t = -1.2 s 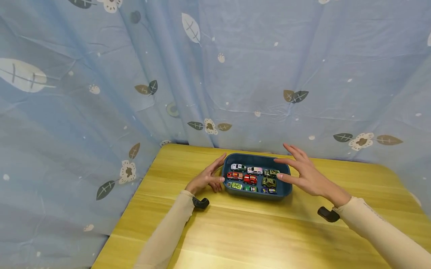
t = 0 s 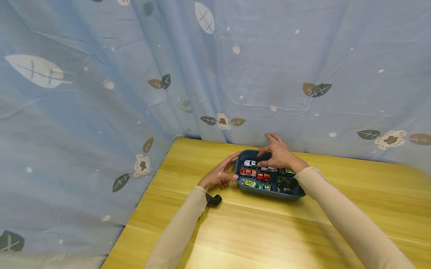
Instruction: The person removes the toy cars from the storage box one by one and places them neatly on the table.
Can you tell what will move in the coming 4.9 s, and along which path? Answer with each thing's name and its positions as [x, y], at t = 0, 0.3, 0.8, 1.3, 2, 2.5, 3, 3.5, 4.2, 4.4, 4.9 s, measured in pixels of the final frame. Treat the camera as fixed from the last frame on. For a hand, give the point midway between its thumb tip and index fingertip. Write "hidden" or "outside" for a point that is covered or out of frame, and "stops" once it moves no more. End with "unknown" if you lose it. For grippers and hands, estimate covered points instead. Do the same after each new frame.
white and black toy police car: [251, 163] [251, 163] [250, 164] [250, 164] [253, 158] [283, 148] [320, 160] [329, 175] stops
right hand: [257, 161] [254, 163] [251, 165] [250, 166] [252, 159] [283, 150] [320, 160] [330, 176] [328, 178] stops

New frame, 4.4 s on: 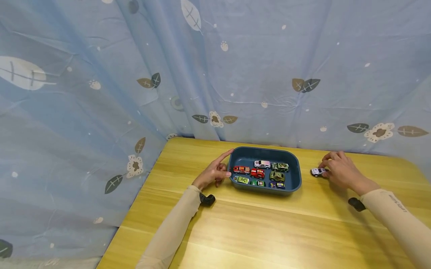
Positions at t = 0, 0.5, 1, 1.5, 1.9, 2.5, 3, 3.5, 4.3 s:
red and orange toy race car: [241, 170] [241, 170] [241, 170] [241, 170] [241, 170] [241, 170] [239, 169] [240, 163] [293, 158]
right hand: [320, 172] [318, 173] [315, 165] [280, 160] [249, 163] [241, 170] [240, 172] [240, 167] [295, 160]

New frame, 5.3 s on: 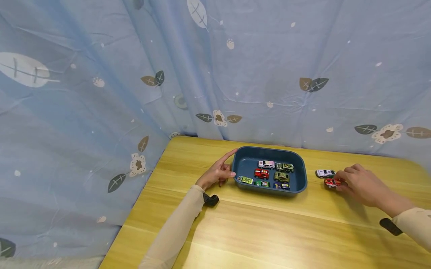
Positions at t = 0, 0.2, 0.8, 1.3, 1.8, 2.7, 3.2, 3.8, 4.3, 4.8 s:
lime green and gray toy car: [246, 180] [246, 180] [246, 180] [246, 180] [246, 180] [246, 180] [246, 180] [244, 179] [246, 179] [257, 165]
right hand: [335, 186] [333, 186] [333, 187] [332, 187] [332, 187] [292, 160] [256, 171] [247, 182] [247, 182] [258, 170]

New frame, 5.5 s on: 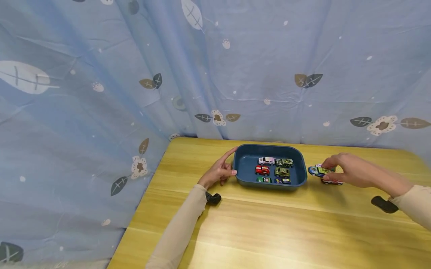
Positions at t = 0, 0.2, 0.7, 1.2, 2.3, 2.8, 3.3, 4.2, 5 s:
lime green and gray toy car: [319, 171] [336, 182] [343, 193] [339, 192] [334, 192] stops
right hand: [320, 175] [338, 187] [346, 197] [341, 195] [335, 194] [336, 195] [335, 192] [287, 150] [269, 160]

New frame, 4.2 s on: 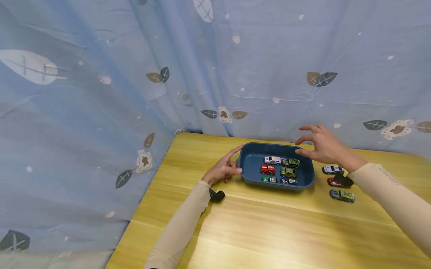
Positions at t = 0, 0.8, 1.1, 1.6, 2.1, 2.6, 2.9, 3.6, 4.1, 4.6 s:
white and pink toy car: [272, 160] [272, 160] [272, 160] [271, 159] [290, 150] [341, 158] [365, 167] [367, 175] stops
right hand: [295, 150] [276, 160] [274, 162] [271, 161] [291, 152] [343, 160] [369, 169] [372, 175] stops

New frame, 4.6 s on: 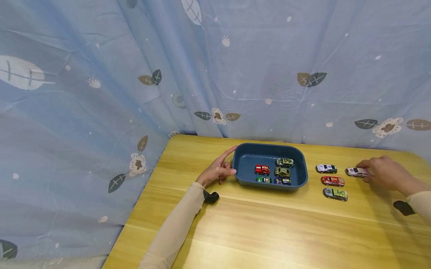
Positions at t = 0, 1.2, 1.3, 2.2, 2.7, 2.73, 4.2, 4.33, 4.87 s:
right hand: [361, 173] [287, 156] [282, 157] [267, 170] [265, 171] [264, 172] [264, 174] [263, 174] [263, 167]

